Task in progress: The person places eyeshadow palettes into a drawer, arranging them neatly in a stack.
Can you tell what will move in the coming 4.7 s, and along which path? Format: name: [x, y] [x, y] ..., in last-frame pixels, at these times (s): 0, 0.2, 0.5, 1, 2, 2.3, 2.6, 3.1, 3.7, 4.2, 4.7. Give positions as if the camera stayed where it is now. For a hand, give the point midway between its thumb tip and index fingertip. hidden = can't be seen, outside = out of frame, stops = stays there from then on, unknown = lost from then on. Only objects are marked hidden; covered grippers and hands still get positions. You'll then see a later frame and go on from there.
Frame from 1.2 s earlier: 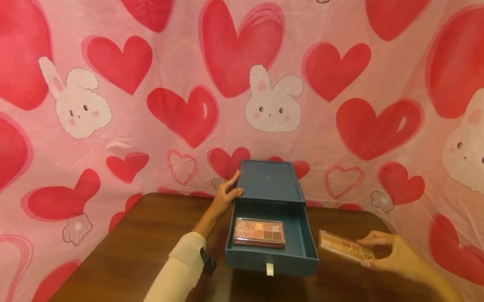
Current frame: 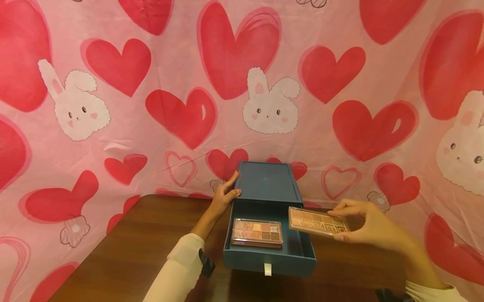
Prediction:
clear-lidded eyeshadow palette with large lettering: [318, 223] [307, 223] [289, 224] [265, 224] [257, 225] stops
right hand: [332, 229] [320, 228] [302, 228] [276, 228] [270, 224] [278, 221] [291, 228] [292, 258] [277, 288] [262, 281] [257, 269]

